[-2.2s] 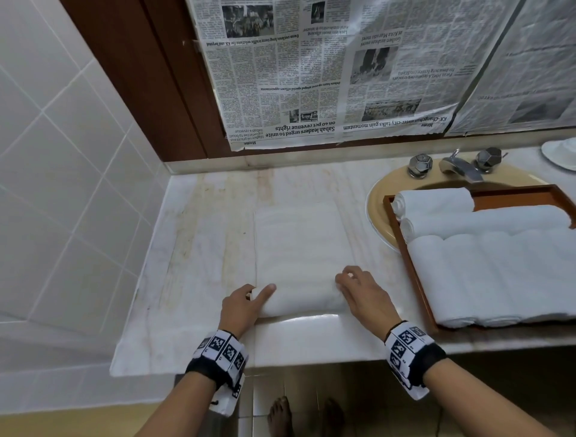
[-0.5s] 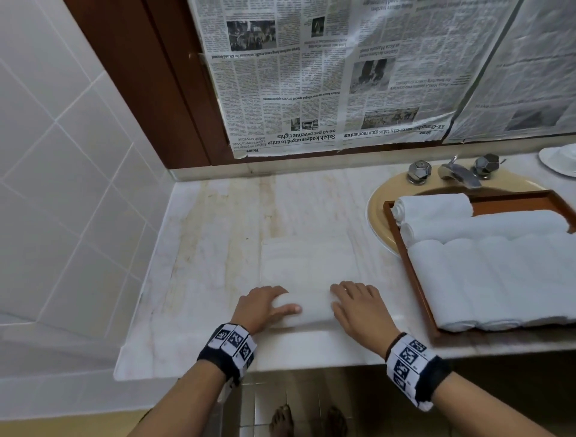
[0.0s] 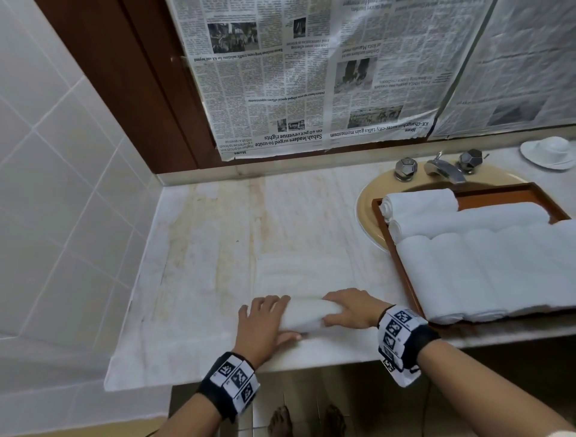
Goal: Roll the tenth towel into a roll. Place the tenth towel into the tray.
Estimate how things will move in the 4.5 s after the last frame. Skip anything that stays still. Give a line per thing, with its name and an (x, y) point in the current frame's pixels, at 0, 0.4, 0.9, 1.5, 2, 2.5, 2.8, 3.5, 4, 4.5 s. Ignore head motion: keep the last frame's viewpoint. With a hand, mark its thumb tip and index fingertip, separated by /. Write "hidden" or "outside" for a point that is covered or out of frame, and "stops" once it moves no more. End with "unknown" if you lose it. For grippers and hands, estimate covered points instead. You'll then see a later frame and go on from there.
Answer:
white towel: (305, 302) (306, 305) (305, 311) (312, 313) (313, 309) (322, 325) (327, 327) (327, 321) (319, 290) (381, 260)
left hand: (303, 334)/(286, 301) (306, 326)/(292, 306) (302, 335)/(292, 297) (305, 324)/(298, 298) (309, 333)/(294, 292) (310, 349)/(301, 314) (315, 355)/(303, 315) (299, 351)/(299, 308) (275, 319)/(287, 284) (334, 286)/(341, 247)
right hand: (321, 321)/(320, 304) (324, 336)/(324, 304) (321, 316)/(324, 291) (326, 311)/(329, 293) (332, 317)/(322, 290) (350, 340)/(349, 321) (351, 337)/(345, 305) (364, 333)/(354, 297) (359, 303)/(349, 269) (429, 269)/(422, 229)

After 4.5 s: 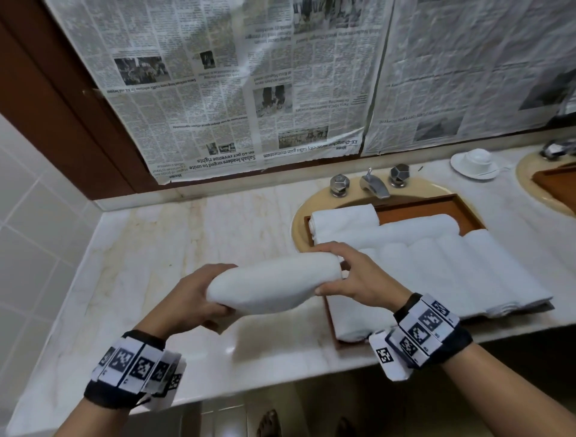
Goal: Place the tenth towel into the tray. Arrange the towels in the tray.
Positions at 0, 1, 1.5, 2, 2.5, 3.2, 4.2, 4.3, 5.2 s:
white towel: (275, 283) (381, 229) (399, 220) (394, 229) (385, 231) (384, 229) (239, 229) stops
brown wooden tray of rolled towels: (416, 264) (416, 264) (416, 264) (416, 264) (416, 264) (416, 264) (407, 263) (407, 262) (301, 281)
left hand: (229, 312)/(239, 271) (369, 224)/(368, 198) (407, 211)/(400, 191) (405, 214)/(394, 199) (402, 207)/(395, 201) (396, 214)/(382, 200) (347, 271)/(339, 283) (344, 269)/(333, 279) (209, 309)/(212, 317)
right hand: (316, 290)/(314, 250) (445, 218)/(439, 196) (471, 196)/(460, 182) (457, 205)/(450, 193) (444, 208)/(434, 190) (439, 207)/(437, 190) (502, 247)/(499, 252) (501, 249)/(498, 253) (390, 272)/(395, 274)

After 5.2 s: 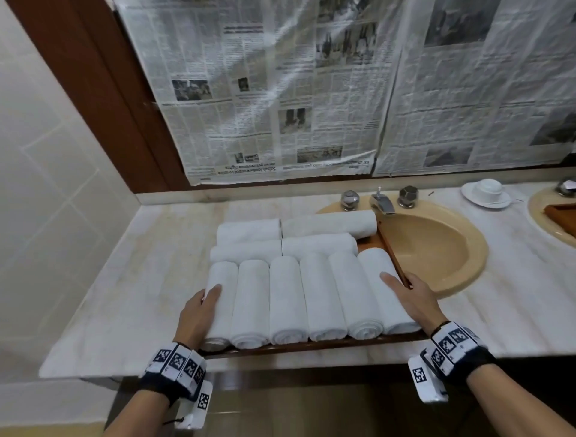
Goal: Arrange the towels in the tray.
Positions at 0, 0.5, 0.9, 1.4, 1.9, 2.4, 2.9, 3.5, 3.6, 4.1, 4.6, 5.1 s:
brown wooden tray of rolled towels: (301, 275) (218, 278) (203, 275) (203, 273) (208, 271) stops
left hand: (219, 284)/(220, 295) (132, 285)/(135, 294) (120, 283)/(123, 290) (125, 277)/(130, 285) (132, 272)/(136, 282) (136, 276)/(130, 285) (138, 276)/(130, 286) (142, 283)/(129, 279) (143, 284)/(128, 272) (160, 327)/(158, 275) (179, 320)/(178, 276) (197, 251)/(196, 230)
right hand: (383, 274)/(389, 278) (285, 278)/(299, 276) (262, 271)/(285, 272) (256, 271)/(277, 275) (262, 268)/(276, 281) (253, 283)/(279, 274) (263, 272)/(274, 280) (264, 275)/(279, 271) (254, 275)/(274, 264) (223, 320)/(237, 271) (196, 313)/(216, 270) (248, 249)/(261, 227)

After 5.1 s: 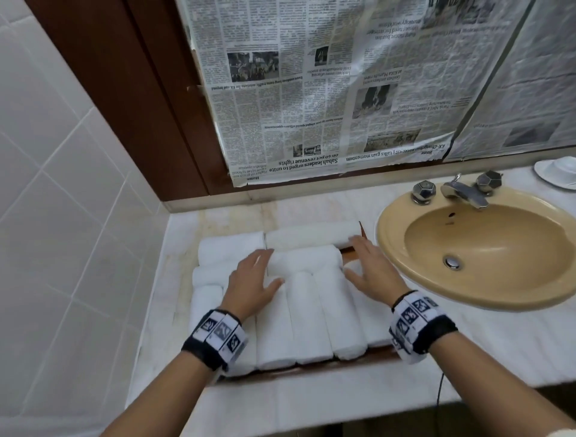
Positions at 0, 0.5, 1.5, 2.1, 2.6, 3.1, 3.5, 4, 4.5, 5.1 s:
left hand: (282, 277)/(271, 249) (293, 246)/(283, 229) (302, 244)/(288, 227) (304, 243)/(290, 231) (302, 245)/(289, 231) (294, 248)/(285, 233) (293, 248)/(284, 233) (292, 248)/(284, 231) (295, 244)/(290, 225) (285, 247)/(271, 230)
right hand: (344, 269)/(351, 238) (343, 237)/(346, 219) (345, 247)/(339, 227) (344, 253)/(338, 220) (344, 251)/(342, 227) (351, 249)/(342, 225) (341, 252)/(340, 220) (342, 248)/(343, 223) (333, 237)/(334, 221) (322, 252)/(324, 230)

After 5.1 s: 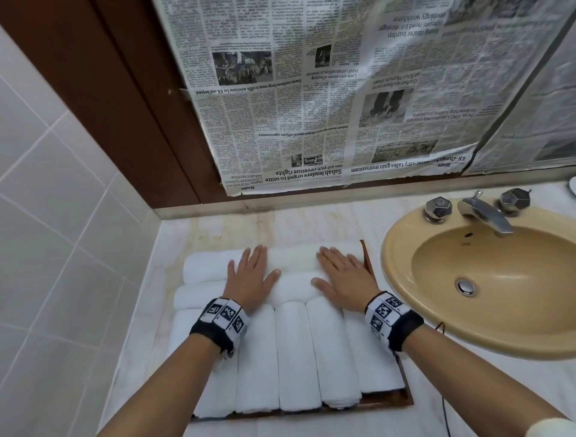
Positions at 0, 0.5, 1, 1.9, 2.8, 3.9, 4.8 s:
brown wooden tray of rolled towels: (281, 323) (281, 323) (281, 323) (276, 321) (259, 313) (253, 318) (214, 314)
left hand: (277, 270)/(263, 248) (245, 352)/(239, 321) (230, 386)/(221, 346) (191, 410)/(172, 424) outside outside/(187, 406) (263, 433)/(189, 422)
right hand: (316, 279)/(321, 252) (322, 345)/(334, 307) (359, 365)/(368, 333) (380, 403)/(395, 367) (373, 312)/(374, 289) (280, 405)/(313, 369) (272, 354)/(282, 312)

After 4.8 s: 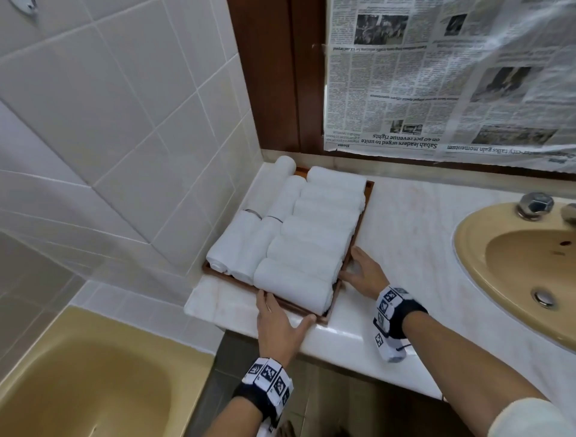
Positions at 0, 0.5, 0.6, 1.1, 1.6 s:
brown wooden tray of rolled towels: (292, 234) (292, 223) (291, 221) (288, 216) (288, 214)
left hand: (318, 314)/(265, 291) (312, 295)/(254, 276) (313, 292)/(254, 273) (306, 284)/(254, 270) (304, 284)/(254, 270)
right hand: (335, 272)/(349, 247) (320, 310)/(343, 268) (323, 301)/(342, 265) (324, 295)/(343, 258) (323, 292)/(341, 262)

